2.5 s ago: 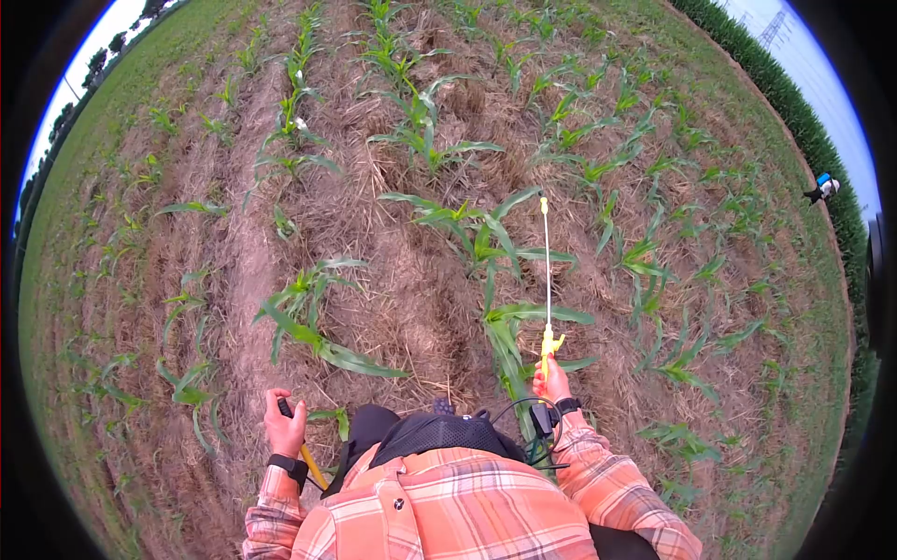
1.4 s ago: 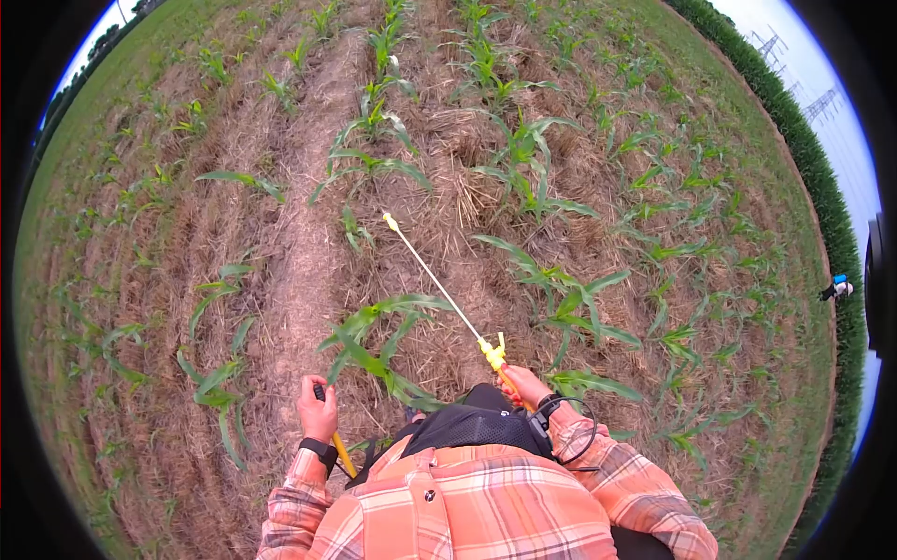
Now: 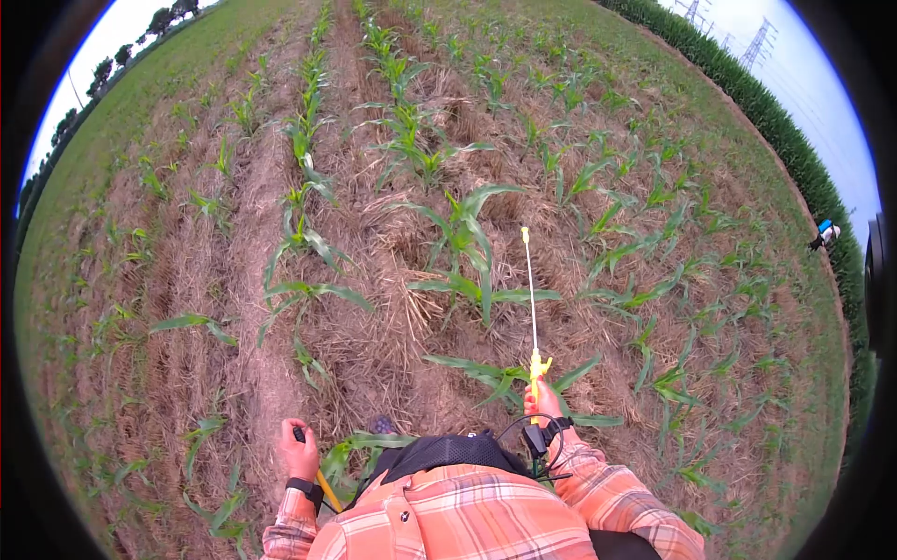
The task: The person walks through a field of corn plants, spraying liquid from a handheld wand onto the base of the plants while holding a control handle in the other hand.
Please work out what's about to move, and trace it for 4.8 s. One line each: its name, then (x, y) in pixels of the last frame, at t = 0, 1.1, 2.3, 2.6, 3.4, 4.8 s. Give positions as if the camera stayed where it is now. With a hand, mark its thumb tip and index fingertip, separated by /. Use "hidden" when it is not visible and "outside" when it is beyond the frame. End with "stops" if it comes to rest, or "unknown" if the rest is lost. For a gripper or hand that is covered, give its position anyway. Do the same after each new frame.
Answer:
yellow spray wand: (534, 336) (366, 284) (441, 192) (361, 181) (337, 160) (316, 124)
yellow pump lever with black grip: (317, 472) (294, 433) (280, 360) (268, 357) (239, 325) (259, 197)
left hand: (306, 432)/(300, 429) (251, 362)/(244, 360) (261, 243)/(257, 240) (237, 236)/(234, 233) (229, 187)/(226, 188) (343, 120)/(342, 116)
right hand: (540, 377)/(527, 389) (403, 315)/(409, 332) (451, 225)/(446, 240) (380, 204)/(379, 219) (358, 181)/(362, 191) (341, 129)/(347, 135)

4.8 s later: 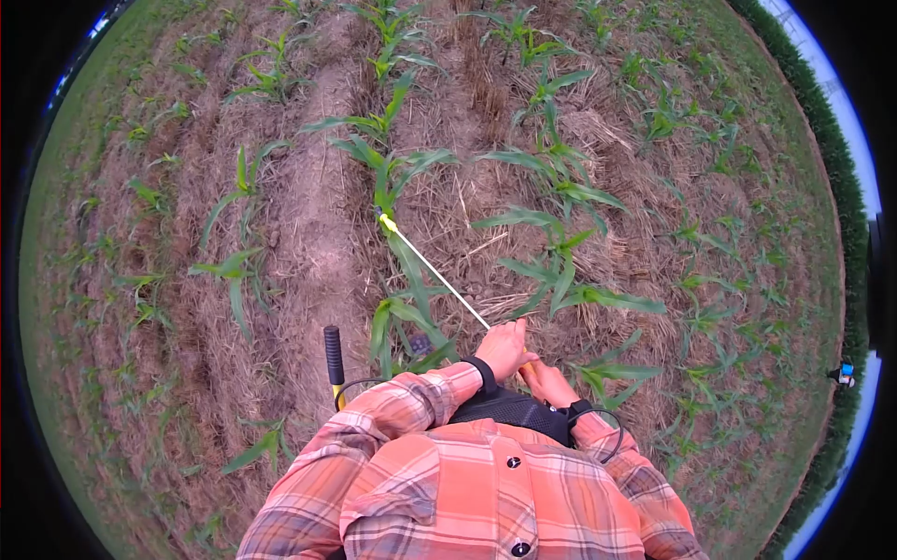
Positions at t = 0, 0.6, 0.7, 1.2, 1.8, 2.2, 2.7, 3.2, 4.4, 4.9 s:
yellow spray wand: (460, 298) (455, 265) (462, 259) (494, 255) (513, 250) (526, 246) (531, 241) (556, 204) (502, 93) (562, 79)
left hand: (533, 356)/(524, 322) (522, 328)/(523, 302) (527, 324)/(528, 300) (548, 322)/(551, 302) (563, 316)/(568, 297) (575, 309)/(578, 291) (578, 302)/(581, 285) (557, 207)/(556, 178) outside (359, 6)/(351, 13)
right hand: (525, 370)/(529, 367) (515, 349)/(524, 354) (519, 345)/(527, 350) (540, 342)/(546, 347) (557, 335)/(561, 342) (570, 327)/(572, 333) (574, 319)/(575, 325) (578, 276)/(573, 290) (539, 137)/(538, 153) (577, 108)/(573, 120)

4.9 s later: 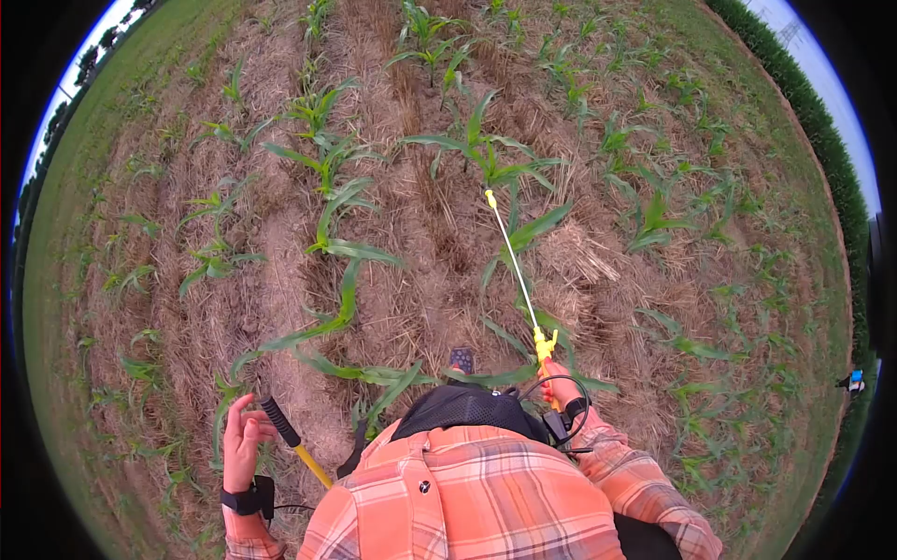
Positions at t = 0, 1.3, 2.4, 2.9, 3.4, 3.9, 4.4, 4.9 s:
yellow spray wand: (530, 304) (397, 204) (436, 115) (337, 116) (407, 68) (471, 52) (392, 41) (328, 48)
yellow pump lever with black grip: (296, 444) (208, 333) (273, 161) (226, 145) (285, 100) (271, 42) (281, 71) (250, 42)
left hand: (250, 416)/(246, 396) (203, 285)/(202, 288) (275, 133)/(272, 127) (230, 123)/(228, 119) (287, 83)/(284, 78) (272, 35)/(270, 32) (285, 58)/(283, 56) (256, 35)/(252, 33)
right hand: (547, 359)/(541, 375) (434, 247)/(438, 263) (453, 143)/(454, 156) (376, 125)/(386, 135) (422, 83)/(422, 94) (470, 66)/(464, 76) (401, 50)/(402, 59) (357, 44)/(364, 50)

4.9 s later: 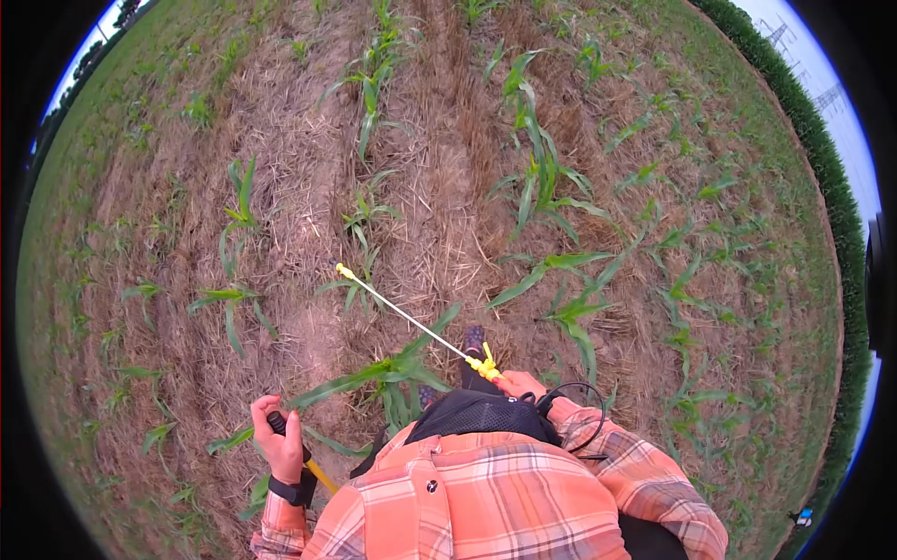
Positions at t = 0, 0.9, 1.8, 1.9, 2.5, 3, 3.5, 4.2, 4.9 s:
yellow spray wand: (432, 333) (603, 236) (431, 161) (429, 157) (524, 112) (552, 103) (479, 65) (432, 46) (513, 36)
yellow pump lever with black grip: (304, 456) (355, 293) (336, 205) (337, 195) (380, 105) (386, 85) (355, 62) (353, 39) (388, 9)
left hand: (299, 410)/(285, 399) (348, 240)/(342, 233) (339, 173)/(335, 170) (339, 165)/(337, 161) (380, 86)/(377, 82) (387, 69)/(385, 65) (359, 50)/(356, 48) (355, 31)/(353, 29) (388, 4)/(386, 2)
right hand: (495, 378)/(502, 387) (601, 270)/(590, 281) (478, 191)/(483, 206) (477, 186)/(482, 200) (534, 135)/(529, 148) (555, 121)/(546, 130) (493, 82)/(490, 92) (456, 57)/(456, 66) (514, 45)/(508, 52)

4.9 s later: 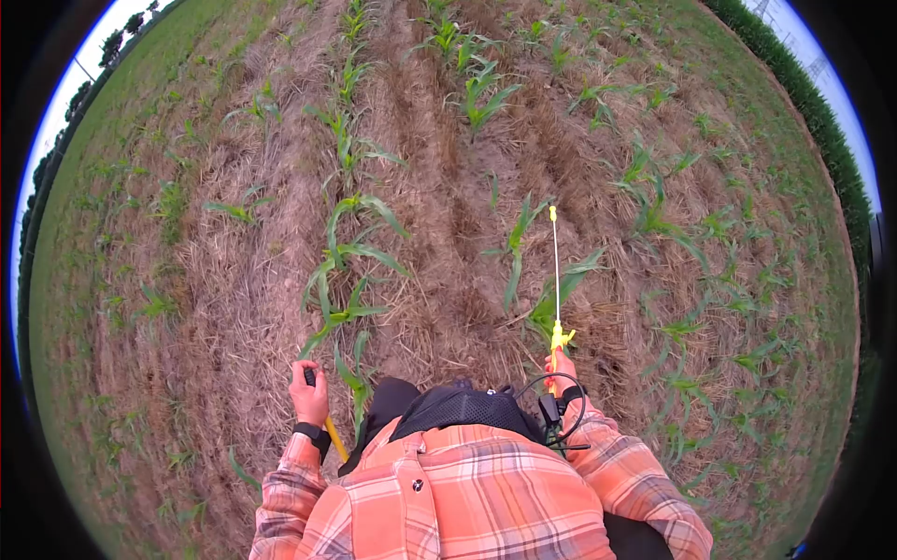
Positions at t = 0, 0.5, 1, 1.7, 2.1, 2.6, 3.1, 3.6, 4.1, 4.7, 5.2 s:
yellow spray wand: (558, 305) (484, 242) (389, 211) (472, 151) (515, 141) (439, 104) (375, 88) (423, 53) (478, 42) (413, 34) (361, 37)
yellow pump lever with black grip: (327, 419) (283, 336) (267, 293) (308, 195) (325, 161) (304, 119) (303, 102) (328, 61) (337, 49) (315, 41) (310, 38)
left hand: (319, 373)/(314, 367) (283, 297)/(278, 293) (268, 257)/(264, 254) (311, 165)/(307, 162) (329, 135)/(326, 132) (311, 105)/(308, 102) (306, 89)/(304, 88) (329, 52)/(327, 50) (338, 42)/(336, 40) (317, 35)/(315, 34) (312, 32)/(310, 31)
right hand: (558, 345)/(546, 360) (497, 286)/(490, 301) (425, 251)/(426, 267) (486, 184)/(482, 199) (518, 166)/(511, 180) (453, 121)/(453, 133) (406, 96)/(411, 105) (441, 67)/(441, 75) (479, 57)/(474, 64) (422, 43)/(421, 49) (387, 36)/(392, 43)

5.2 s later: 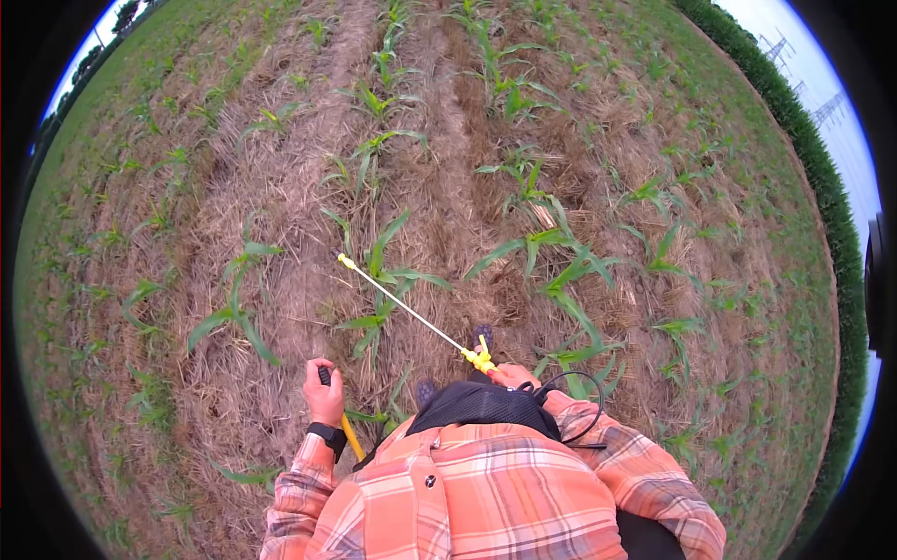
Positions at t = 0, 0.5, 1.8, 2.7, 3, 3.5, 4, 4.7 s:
yellow spray wand: (429, 325) (492, 243) (460, 143) (473, 91) (514, 83) (516, 69) (445, 45) (463, 32)
yellow pump lever with black grip: (342, 417) (372, 314) (352, 148) (382, 78) (398, 62) (392, 42) (377, 36) (407, 7)
left hand: (335, 371)/(329, 367) (368, 269)/(363, 265) (356, 127)/(353, 124) (383, 67)/(381, 64) (398, 53)/(396, 51) (394, 35)/(393, 34) (380, 30)/(378, 29) (407, 5)/(406, 3)
right hand: (490, 372)/(496, 380) (521, 295)/(521, 309) (488, 173)/(490, 186) (493, 113)/(493, 123) (521, 101)/(516, 109) (515, 83)/(510, 90) (465, 55)/(466, 61) (480, 41)/(481, 47)

